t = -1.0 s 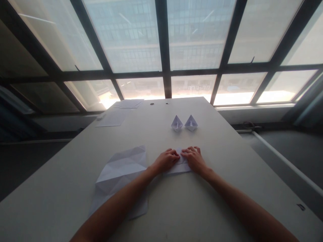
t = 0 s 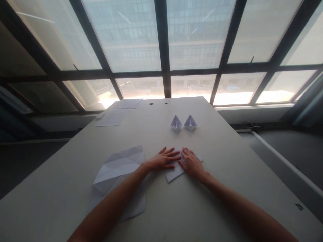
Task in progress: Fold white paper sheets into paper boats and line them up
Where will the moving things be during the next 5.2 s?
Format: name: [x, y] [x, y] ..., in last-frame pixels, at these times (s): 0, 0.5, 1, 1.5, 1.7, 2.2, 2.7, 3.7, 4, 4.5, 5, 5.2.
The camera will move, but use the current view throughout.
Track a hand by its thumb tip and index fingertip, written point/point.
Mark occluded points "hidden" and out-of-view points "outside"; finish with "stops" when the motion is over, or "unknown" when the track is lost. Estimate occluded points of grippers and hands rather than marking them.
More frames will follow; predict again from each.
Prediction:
white paper folded into a triangle: [181, 163] [181, 161] [179, 159] [179, 156] [179, 155] [181, 156] [182, 156] [181, 155] [179, 154] [179, 152] [178, 147] [177, 148]
left hand: [175, 168]/[182, 157] [178, 164]/[184, 155] [180, 174]/[182, 151] [175, 166]/[182, 160] [172, 160]/[177, 158] [175, 161]/[183, 154] [182, 167]/[183, 153] [178, 161]/[179, 151] [178, 162]/[180, 151] [178, 160]/[180, 153] [169, 151]/[175, 148] [166, 154]/[172, 149]
right hand: [180, 161]/[180, 151] [182, 156]/[185, 147] [179, 167]/[179, 149] [181, 163]/[177, 153] [185, 155]/[181, 155] [185, 154]/[180, 149] [185, 154]/[183, 146] [189, 153]/[183, 153] [183, 160]/[179, 150] [182, 159]/[179, 152] [190, 152]/[182, 147] [192, 154]/[184, 148]

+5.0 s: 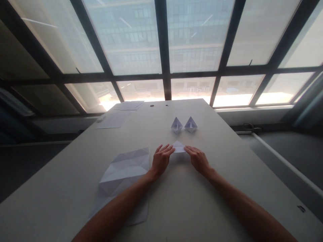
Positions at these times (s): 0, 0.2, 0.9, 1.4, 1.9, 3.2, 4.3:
left hand: [170, 153]/[177, 150] [167, 156]/[173, 151] [179, 163]/[178, 151] [173, 156]/[165, 147] [172, 155]/[171, 148] [170, 149]/[170, 151] [172, 153]/[171, 154]
right hand: [191, 154]/[183, 149] [193, 156]/[185, 150] [179, 162]/[179, 151] [187, 156]/[191, 147] [187, 154]/[189, 148] [189, 150]/[189, 151] [191, 149]/[190, 150]

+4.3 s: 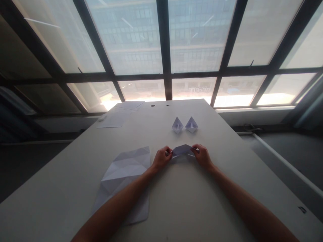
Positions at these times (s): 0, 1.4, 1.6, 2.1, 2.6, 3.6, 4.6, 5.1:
white paper folded into a triangle: [182, 151] [183, 149] [182, 149] [183, 150] [182, 152] [181, 152] [179, 146] [178, 145]
left hand: [173, 153]/[172, 154] [171, 150]/[170, 149] [169, 148]/[168, 146] [174, 152]/[174, 152] [173, 153]/[175, 152] [173, 150]/[173, 154] [169, 148]/[171, 149] [168, 147]/[169, 148]

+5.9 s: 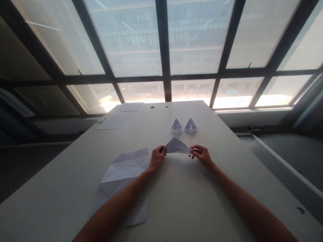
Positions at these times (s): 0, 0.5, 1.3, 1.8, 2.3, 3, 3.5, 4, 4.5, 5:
white paper folded into a triangle: [177, 146] [176, 145] [178, 146] [178, 145] [177, 145] [178, 147] [179, 147] [182, 152] [182, 154] [181, 157]
left hand: [167, 148]/[168, 149] [167, 147]/[167, 149] [168, 148]/[168, 149] [168, 148]/[169, 149] [168, 148]/[169, 149] [168, 148]/[170, 149] [169, 149]/[172, 149] [172, 154]/[175, 149] [173, 159]/[180, 155] [177, 166]/[183, 155]
right hand: [191, 151]/[190, 150] [193, 148]/[189, 151] [189, 150]/[190, 152] [193, 147]/[196, 144] [191, 148]/[190, 144] [191, 149]/[190, 146] [192, 148]/[192, 146] [195, 148]/[194, 145] [195, 151]/[193, 151] [187, 156]/[183, 156]

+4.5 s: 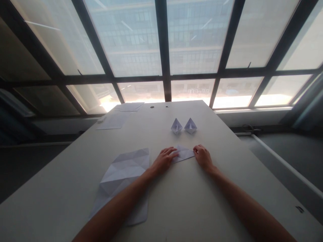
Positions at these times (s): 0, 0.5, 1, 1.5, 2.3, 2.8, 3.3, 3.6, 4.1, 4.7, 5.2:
left hand: [172, 158]/[180, 155] [177, 166]/[182, 155] [179, 168]/[183, 156] unknown
right hand: [195, 151]/[192, 151] [186, 155]/[183, 156] [186, 155]/[187, 147] [185, 157]/[185, 149] [187, 155]/[189, 146] [187, 155]/[186, 147] [186, 156]/[185, 149] [186, 156]/[185, 152] stops

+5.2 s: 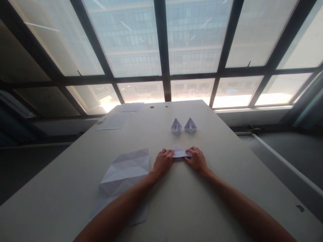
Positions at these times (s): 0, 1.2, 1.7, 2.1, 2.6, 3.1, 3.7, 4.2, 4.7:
white paper folded into a triangle: [179, 153] [178, 155] [180, 157] [180, 157] [181, 157] [180, 159] [179, 163] stops
left hand: [172, 157]/[175, 152] [170, 153]/[175, 147] [173, 161]/[179, 151] [179, 162]/[180, 151] [179, 163]/[182, 153] [179, 163]/[181, 153] [178, 163]/[179, 153] [179, 164]/[179, 151] [180, 166]/[179, 151]
right hand: [186, 156]/[186, 153] [188, 153]/[183, 150] [189, 158]/[181, 151] [185, 162]/[181, 150] [183, 161]/[181, 150] [183, 164]/[179, 152] [181, 163]/[175, 157] [188, 154]/[186, 148] [182, 163]/[177, 152]

